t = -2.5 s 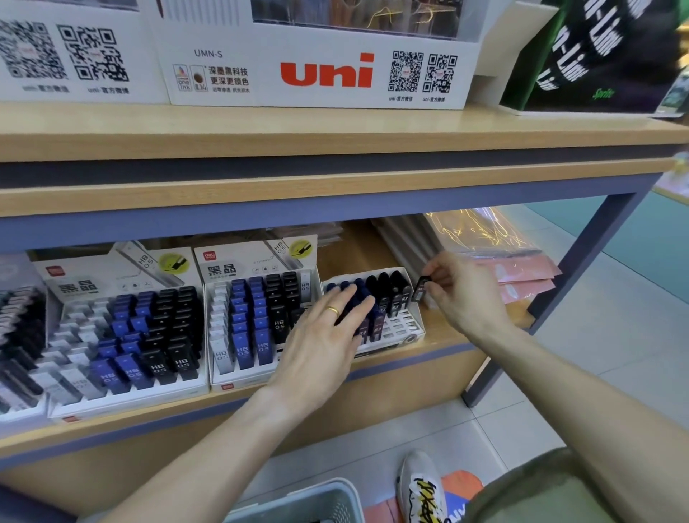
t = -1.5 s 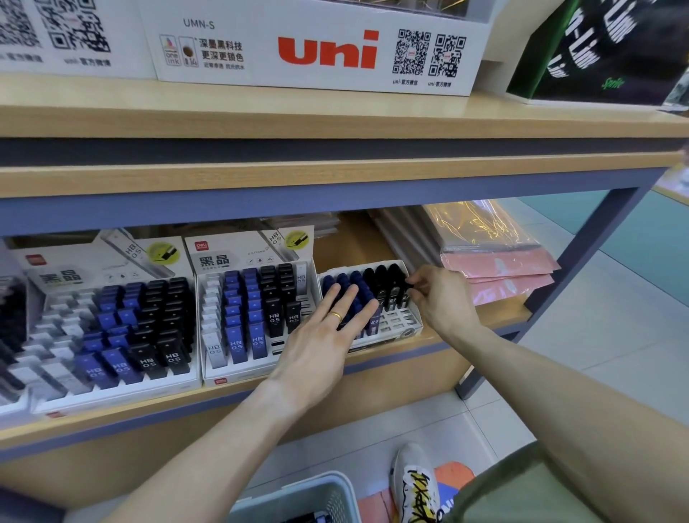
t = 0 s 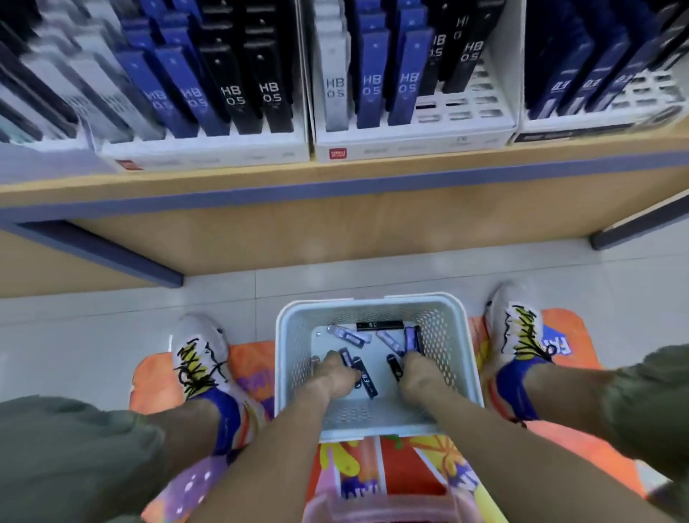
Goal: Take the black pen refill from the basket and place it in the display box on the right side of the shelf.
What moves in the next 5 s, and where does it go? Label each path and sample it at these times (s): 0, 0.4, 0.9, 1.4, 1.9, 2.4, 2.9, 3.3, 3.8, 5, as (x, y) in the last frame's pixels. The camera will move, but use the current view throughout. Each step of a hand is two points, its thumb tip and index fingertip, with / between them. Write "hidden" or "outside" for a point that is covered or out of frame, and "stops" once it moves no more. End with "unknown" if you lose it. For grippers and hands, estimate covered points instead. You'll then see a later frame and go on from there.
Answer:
bunch of black refill cases: (364, 377) (364, 377) (356, 364) (359, 372) (358, 368) (363, 364) (390, 256) outside outside (583, 12)
black refill case: hidden hidden hidden hidden hidden hidden (426, 255) outside outside outside
left hand: (358, 371)/(340, 358) (333, 377)/(321, 367) (351, 373)/(334, 352) (354, 379)/(343, 364) (359, 381)/(355, 369) (368, 361)/(374, 350) (420, 247)/(428, 234) unknown
right hand: (407, 372)/(408, 360) (386, 380)/(390, 370) (366, 379)/(375, 367) (361, 381)/(368, 371) (356, 375)/(363, 367) (370, 351)/(372, 353) (443, 257)/(445, 237) unknown

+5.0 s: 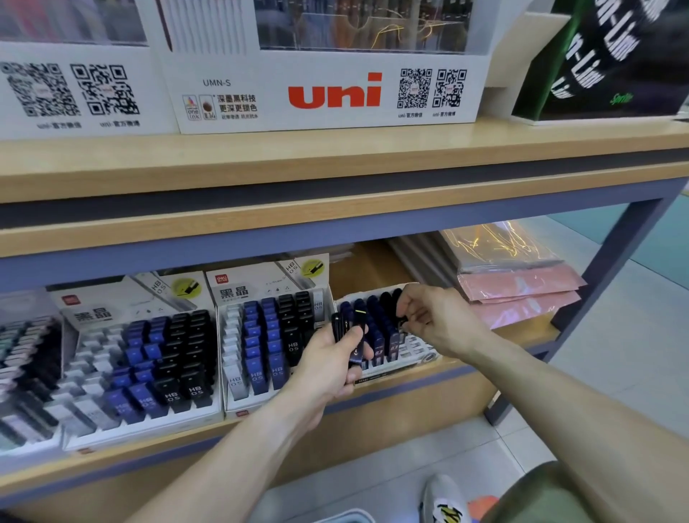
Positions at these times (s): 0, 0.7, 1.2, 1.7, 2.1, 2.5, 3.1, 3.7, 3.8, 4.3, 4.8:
bunch of black refill cases: (348, 336) (345, 331) (351, 332) (347, 336) (347, 337) (355, 357) (362, 362) (364, 362) (360, 365) (327, 345) (345, 357)
black refill case: hidden (369, 329) (380, 330) (394, 326) (396, 323) (422, 317) (417, 326) hidden hidden hidden hidden
black refill case: hidden hidden hidden hidden hidden hidden hidden (380, 362) (380, 353) (375, 349) (445, 312)
left hand: (357, 329)/(364, 331) (369, 331)/(373, 339) (378, 331)/(387, 344) (382, 342)/(385, 344) (396, 349)/(378, 344) (358, 347)/(377, 346) (368, 343)/(383, 340) (382, 349)/(396, 353) (376, 344)/(389, 350) (365, 346)/(369, 349) (344, 351)/(347, 353)
right hand: (411, 326)/(403, 318) (409, 328)/(401, 319) (391, 329)/(387, 322) (405, 311)/(404, 299) (411, 311)/(408, 295) (431, 310)/(422, 301) (426, 322)/(416, 315) (382, 325)/(389, 333) (391, 322)/(393, 331) (392, 351)/(396, 343) (445, 306)/(440, 284)

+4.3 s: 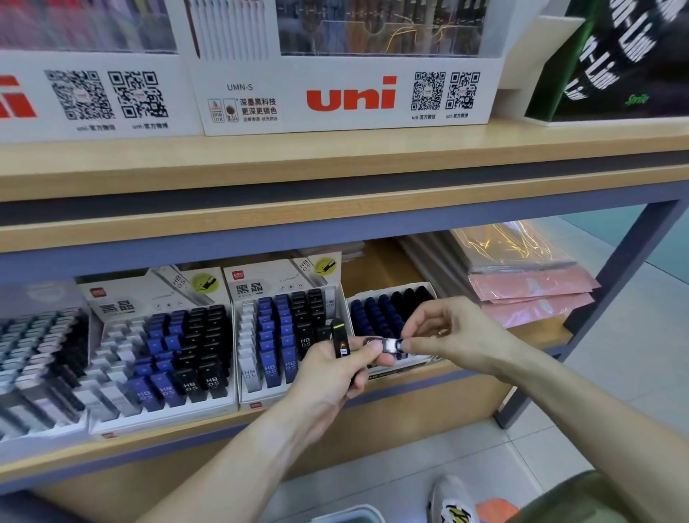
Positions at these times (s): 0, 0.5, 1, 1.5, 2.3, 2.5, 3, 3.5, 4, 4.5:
bunch of black refill cases: (339, 341) (356, 352) (371, 353) (376, 358) (395, 354) (406, 343) (425, 330) (418, 331) hidden hidden
black refill case: (385, 345) (456, 311) (438, 320) (439, 321) hidden hidden hidden hidden hidden hidden
left hand: (375, 342)/(380, 346) (355, 347)/(358, 349) (377, 348)/(375, 343) (381, 355)/(377, 347) (386, 365)/(394, 353) (384, 359)/(392, 348) (380, 373)/(377, 322) (383, 377)/(378, 322) (351, 411)/(363, 375) outside
right hand: (402, 347)/(406, 340) (455, 305)/(450, 283) (447, 323)/(441, 312) (451, 317)/(439, 310) (406, 333)/(412, 320) (420, 326)/(420, 311) (433, 326)/(423, 321) (423, 329)/(416, 323) (393, 370)/(393, 360) outside

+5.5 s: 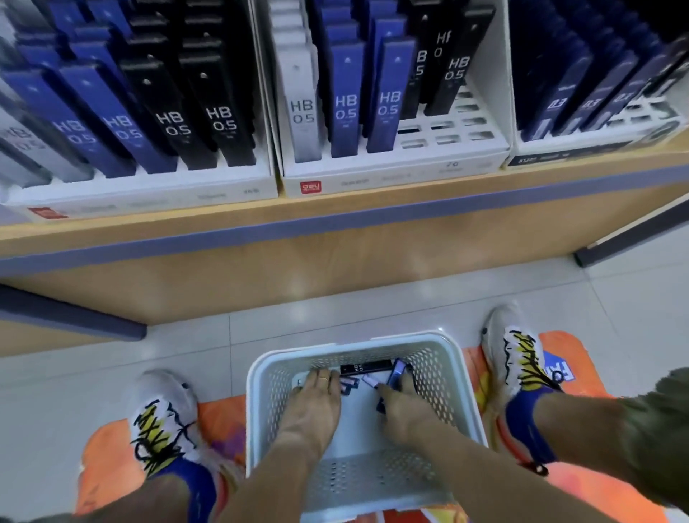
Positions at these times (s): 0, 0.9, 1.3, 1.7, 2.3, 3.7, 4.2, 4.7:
blue HB refill case: (393, 381) (371, 405) (372, 411) (365, 408) (363, 420) (453, 115) (458, 90) outside
bunch of black refill cases: (344, 384) (307, 383) (306, 391) (327, 403) (335, 403) (344, 191) (355, 169) (384, 105)
left hand: (312, 404)/(331, 357) (325, 407)/(310, 374) (314, 425)/(315, 386) (327, 423)/(313, 392) (334, 408)/(327, 399) (359, 102)/(403, 138) (459, 67)/(441, 101) (499, 14)/(465, 52)
right hand: (388, 411)/(377, 378) (397, 409)/(389, 386) (395, 418)/(389, 404) (357, 427)/(361, 425) (349, 434)/(351, 426) (453, 80)/(396, 138) (467, 97)/(455, 50) outside

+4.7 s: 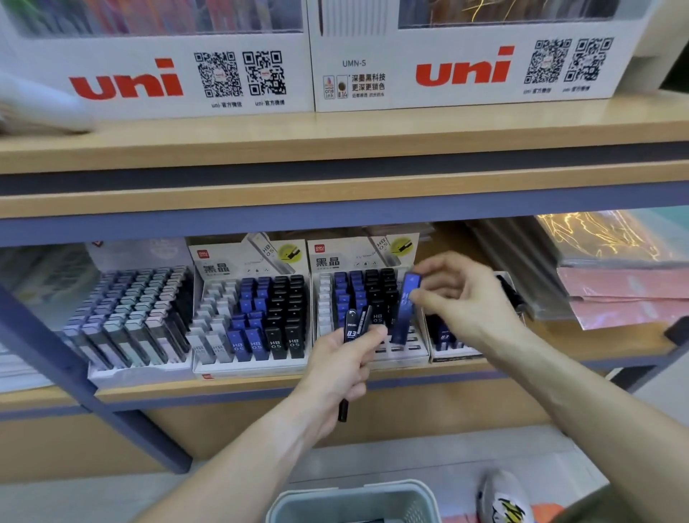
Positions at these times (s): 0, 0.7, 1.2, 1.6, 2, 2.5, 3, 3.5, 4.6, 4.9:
blue HB refill case: (405, 308) (404, 286) (401, 284) (404, 285) stops
bunch of black refill cases: (350, 356) (354, 351) (351, 354) (352, 356) (356, 358) (358, 363) (371, 364) (401, 361) (452, 369) (453, 374)
black refill case: hidden hidden hidden hidden (371, 320) (378, 322) (417, 329) (460, 347) (532, 334) (539, 313)
left hand: (385, 330)/(381, 334) (361, 325)/(376, 321) (360, 330)/(374, 326) (364, 331)/(375, 329) (372, 332)/(383, 333) (379, 335)/(387, 336) (409, 348)/(407, 334) (438, 333)/(434, 349) (488, 343)/(491, 361) (463, 347)/(485, 350)
right hand: (412, 295)/(415, 275) (414, 284)/(410, 273) (409, 283)/(403, 273) (422, 285)/(408, 274) (401, 308)/(402, 299) (406, 304)/(411, 297) (438, 320)/(437, 312) (467, 339)/(460, 337) (529, 340)/(530, 322) (541, 321)/(554, 290)

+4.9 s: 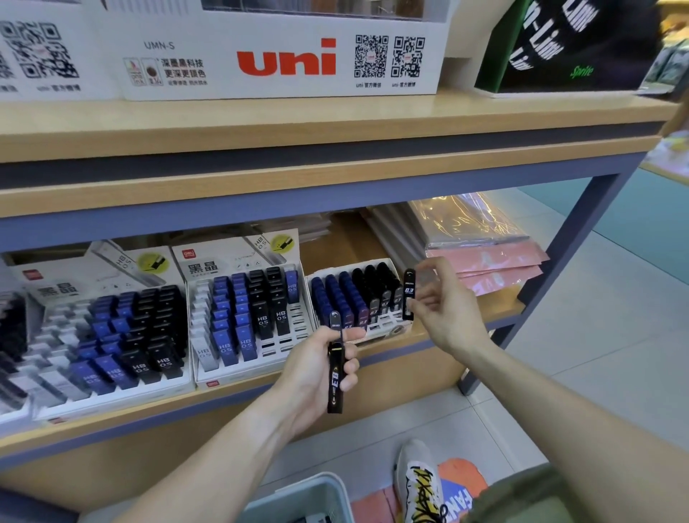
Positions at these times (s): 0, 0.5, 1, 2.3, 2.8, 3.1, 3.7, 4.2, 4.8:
bunch of black refill cases: (336, 364) (341, 381) (346, 352) (334, 373) (339, 367) (339, 370) (350, 364) (365, 334) (380, 312)
black refill case: (409, 294) (388, 299) (386, 304) hidden hidden hidden hidden hidden hidden
black refill case: hidden hidden (326, 398) (397, 303) (399, 303) (402, 300) hidden hidden hidden
left hand: (343, 337)/(365, 337) (351, 336)/(369, 340) (352, 331)/(373, 334) (339, 359)/(354, 338) (345, 351)/(353, 337) (347, 354)/(354, 337) (361, 350)/(352, 335) (356, 347)/(367, 342) (347, 354)/(349, 337)
right hand: (412, 301)/(418, 272) (397, 306)/(387, 287) (395, 308)/(389, 292) (404, 303)/(394, 295) (410, 302)/(400, 298) (413, 294)/(406, 289) (356, 331)/(357, 327) (376, 317)/(377, 306) (390, 308)/(384, 300)

